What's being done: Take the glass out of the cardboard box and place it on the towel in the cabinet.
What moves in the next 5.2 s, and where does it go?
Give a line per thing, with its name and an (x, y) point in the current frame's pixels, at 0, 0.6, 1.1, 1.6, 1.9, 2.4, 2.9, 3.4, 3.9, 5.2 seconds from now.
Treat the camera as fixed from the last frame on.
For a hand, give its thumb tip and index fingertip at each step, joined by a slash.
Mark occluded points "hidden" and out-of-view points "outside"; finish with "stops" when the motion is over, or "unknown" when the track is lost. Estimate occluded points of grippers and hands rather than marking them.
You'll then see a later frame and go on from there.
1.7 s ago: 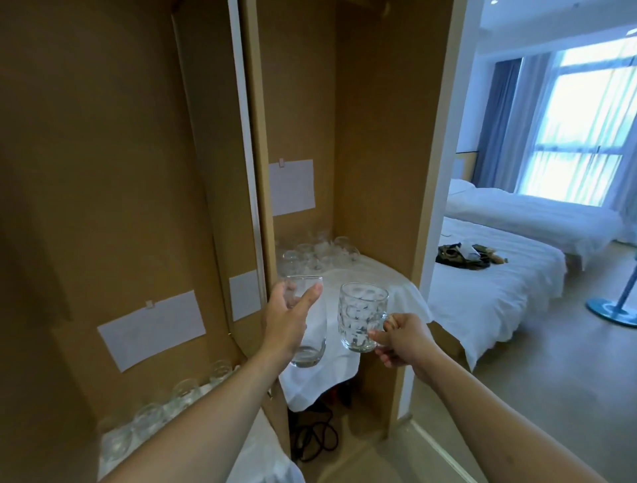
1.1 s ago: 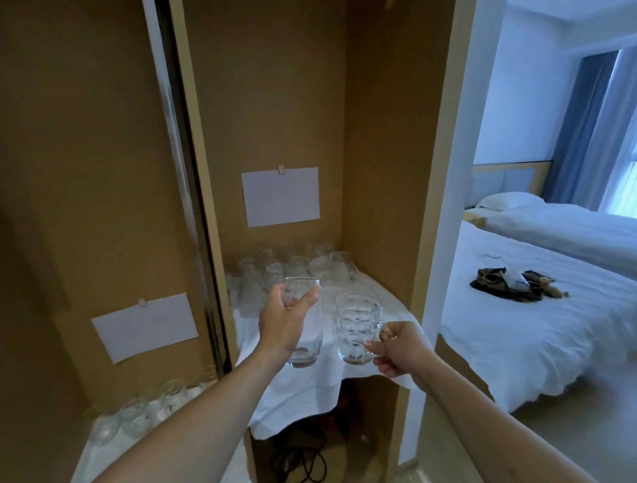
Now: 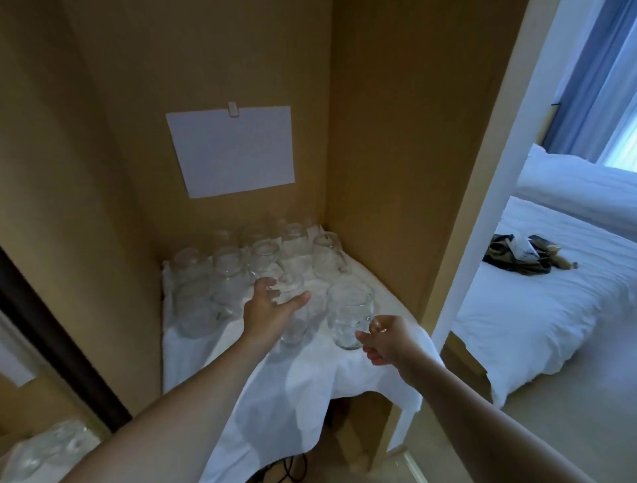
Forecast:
tall clear glass tumbler: (290, 311) (281, 303) (275, 309) (265, 289) (253, 284) (264, 270) (266, 268) (266, 267) (272, 275) (272, 275)
dimpled glass mug: (350, 314) (322, 304) (319, 308) (334, 291) (334, 278) (309, 279) (306, 277) (306, 273) stops
left hand: (310, 290)/(279, 282) (300, 299)/(268, 283) (301, 329)/(263, 308) (291, 305)/(248, 283) (289, 307)/(262, 279) (268, 280)/(275, 266) (272, 277)/(279, 254) (273, 279)/(280, 251) (318, 285)/(300, 253) (226, 444)/(184, 406)
right hand: (357, 332)/(374, 334) (331, 329)/(341, 331) (334, 330)/(324, 294) (344, 302)/(336, 280) (340, 287)/(340, 264) (325, 282)/(303, 254) (305, 279)/(286, 253) (306, 284)/(291, 249) (340, 288)/(324, 254) (253, 444)/(230, 378)

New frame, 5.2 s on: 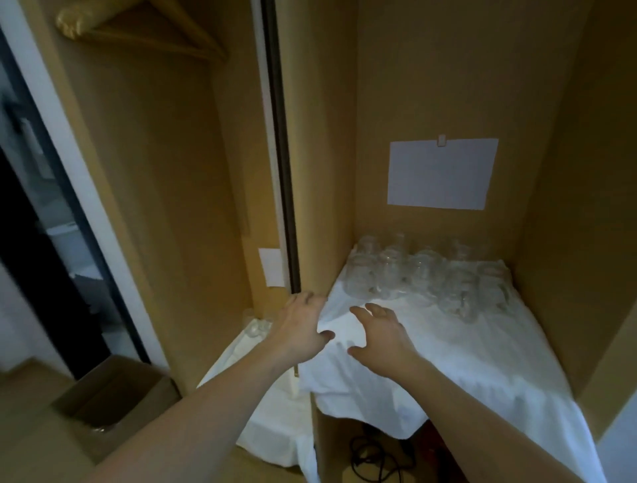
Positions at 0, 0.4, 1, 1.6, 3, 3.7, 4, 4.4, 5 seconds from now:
tall clear glass tumbler: hidden (251, 322) (251, 322) (251, 322) (251, 322) (251, 322) (251, 322) (245, 323) (242, 282)
dimpled glass mug: hidden hidden (269, 329) (269, 329) (269, 329) (269, 329) (269, 329) (267, 327) (270, 289)
left hand: (334, 329)/(324, 298) (235, 354)/(232, 319) (189, 364)/(184, 339) (210, 313)/(205, 297) (237, 302)/(234, 297) (253, 318)/(240, 308) (255, 321)/(241, 309) (253, 320)/(244, 313) (245, 282)/(239, 272)
right hand: (347, 345)/(353, 304) (259, 374)/(270, 332) (206, 380)/(218, 343) (218, 329)/(229, 309) (240, 321)/(256, 316) (262, 340)/(279, 336) (263, 341)/(272, 342) (262, 339)/(264, 340) (261, 294)/(264, 299)

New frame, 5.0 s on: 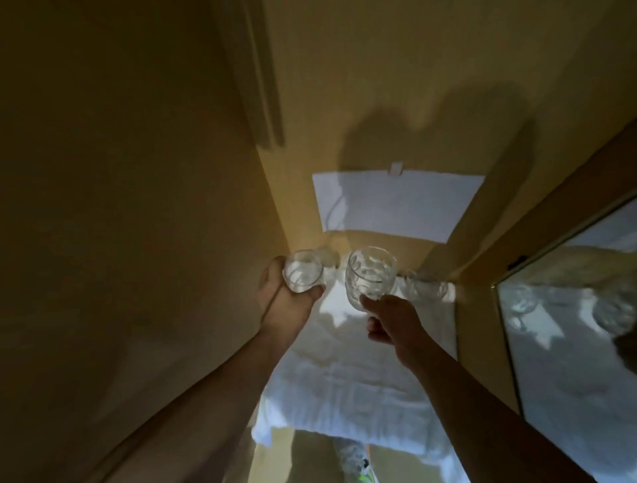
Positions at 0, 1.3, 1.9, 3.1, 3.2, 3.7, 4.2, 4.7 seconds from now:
tall clear glass tumbler: (303, 272) hidden hidden hidden hidden outside outside outside
dimpled glass mug: (370, 278) hidden hidden hidden hidden outside outside outside

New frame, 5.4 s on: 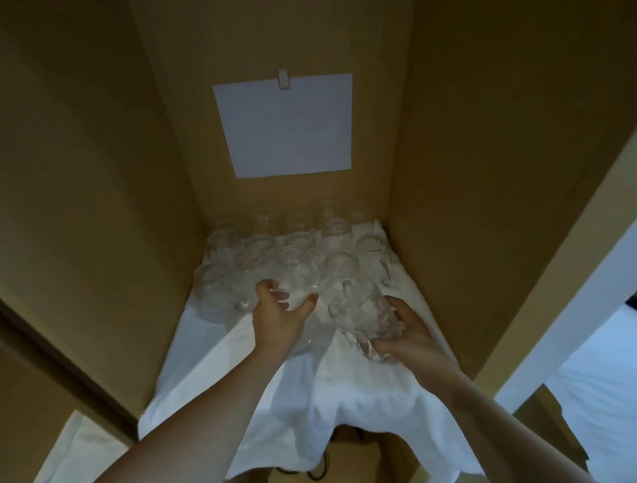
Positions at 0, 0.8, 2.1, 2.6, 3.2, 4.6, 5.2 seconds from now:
tall clear glass tumbler: (298, 314) (316, 298) (267, 326) (218, 327) (199, 308) (206, 323) (206, 323)
dimpled glass mug: (364, 313) (380, 294) stops
left hand: (316, 292)/(279, 283) (346, 280)/(309, 262) (275, 318)/(228, 298) (207, 372)/(187, 342) (204, 381)/(195, 350) outside/(100, 452) outside
right hand: (360, 346)/(371, 299) (382, 303)/(359, 273) (274, 370)/(281, 320) (222, 348)/(225, 290) (187, 335)/(184, 284) outside/(191, 402) outside

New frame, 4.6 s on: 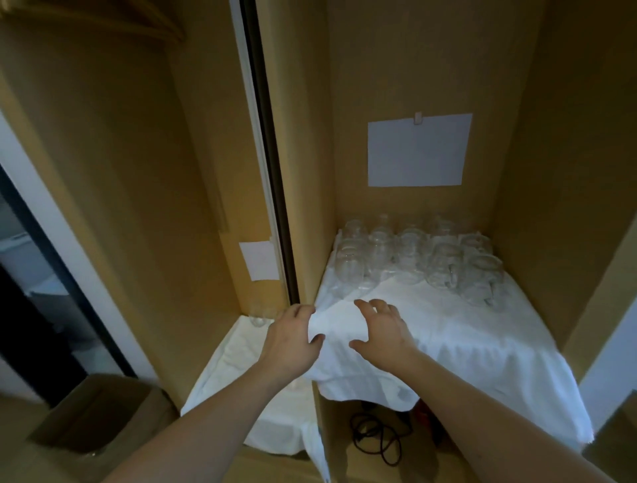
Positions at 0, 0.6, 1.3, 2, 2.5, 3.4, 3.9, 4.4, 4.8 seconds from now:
tall clear glass tumbler: (257, 313) (257, 313) (257, 313) (257, 313) (257, 313) (257, 313) (253, 315) (249, 303) (234, 261)
dimpled glass mug: (291, 322) (291, 322) (291, 322) (291, 322) (291, 322) (291, 322) (288, 324) (280, 307) (270, 266)
left hand: (324, 330)/(315, 306) (224, 334)/(221, 312) (172, 342)/(171, 324) (211, 304)/(207, 293) (227, 308)/(224, 302) (257, 310)/(244, 303) (257, 314)/(252, 304) (252, 301)/(246, 292) (234, 253)/(227, 245)
right hand: (349, 339)/(358, 297) (247, 358)/(259, 320) (195, 360)/(213, 329) (232, 322)/(245, 308) (246, 324)/(261, 318) (268, 326)/(279, 331) (274, 328)/(275, 334) (268, 310)/(269, 316) (251, 271)/(258, 274)

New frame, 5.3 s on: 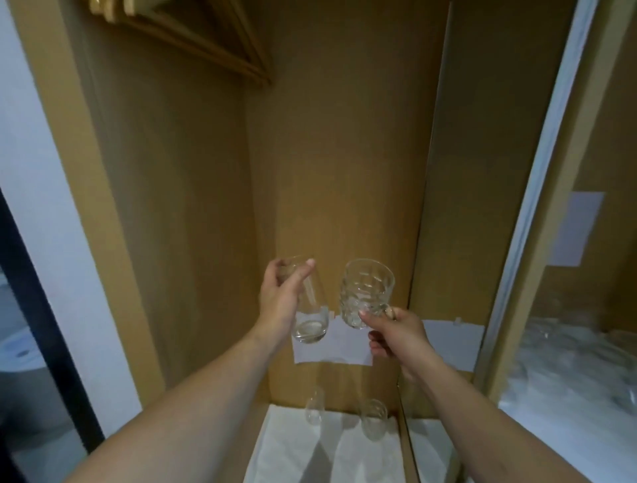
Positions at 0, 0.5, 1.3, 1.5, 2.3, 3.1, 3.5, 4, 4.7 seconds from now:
tall clear glass tumbler: (304, 300) (302, 312) (447, 427) (520, 473) outside (573, 408) (573, 405) (548, 411) (554, 416)
dimpled glass mug: (365, 294) (364, 308) (551, 469) outside outside outside outside (619, 424) outside
left hand: (312, 260)/(294, 260) (303, 262)/(297, 272) (487, 379)/(466, 382) (581, 423)/(539, 419) outside/(625, 457) (630, 407)/(569, 377) (634, 413)/(566, 376) (619, 449)/(549, 395) (636, 458)/(556, 391)
right hand: (358, 312)/(369, 320) (352, 332)/(366, 342) outside outside outside outside outside outside/(626, 413) outside

